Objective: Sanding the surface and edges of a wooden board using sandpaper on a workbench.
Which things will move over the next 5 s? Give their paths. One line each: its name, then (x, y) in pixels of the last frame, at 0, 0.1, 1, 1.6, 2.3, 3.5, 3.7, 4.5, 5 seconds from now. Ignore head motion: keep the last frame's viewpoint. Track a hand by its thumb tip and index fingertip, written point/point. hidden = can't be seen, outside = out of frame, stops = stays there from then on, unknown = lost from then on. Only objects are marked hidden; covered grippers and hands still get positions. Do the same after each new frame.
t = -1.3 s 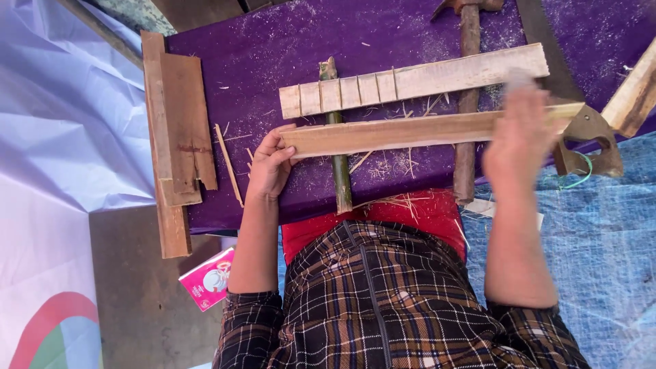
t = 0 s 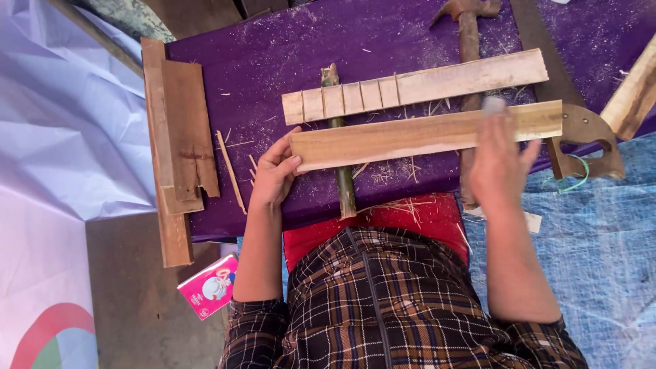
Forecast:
small piece of sandpaper: (494, 107) (494, 106) (370, 134) (466, 97) (490, 103) (383, 173) stops
left hand: (301, 160)/(298, 130) (300, 161)/(297, 131) (297, 171)/(295, 145) (296, 163)/(289, 157) (292, 164)/(294, 142) (292, 161)/(294, 141) (292, 162)/(294, 142) (293, 162)/(296, 141) (299, 158)/(299, 138)
right hand: (479, 160)/(486, 111) (487, 148)/(483, 106) (378, 169)/(364, 148) (462, 131)/(459, 105) (484, 139)/(486, 112) (427, 117)/(423, 117) (426, 116)/(425, 116) (438, 108)/(433, 115) (432, 128)/(428, 108)

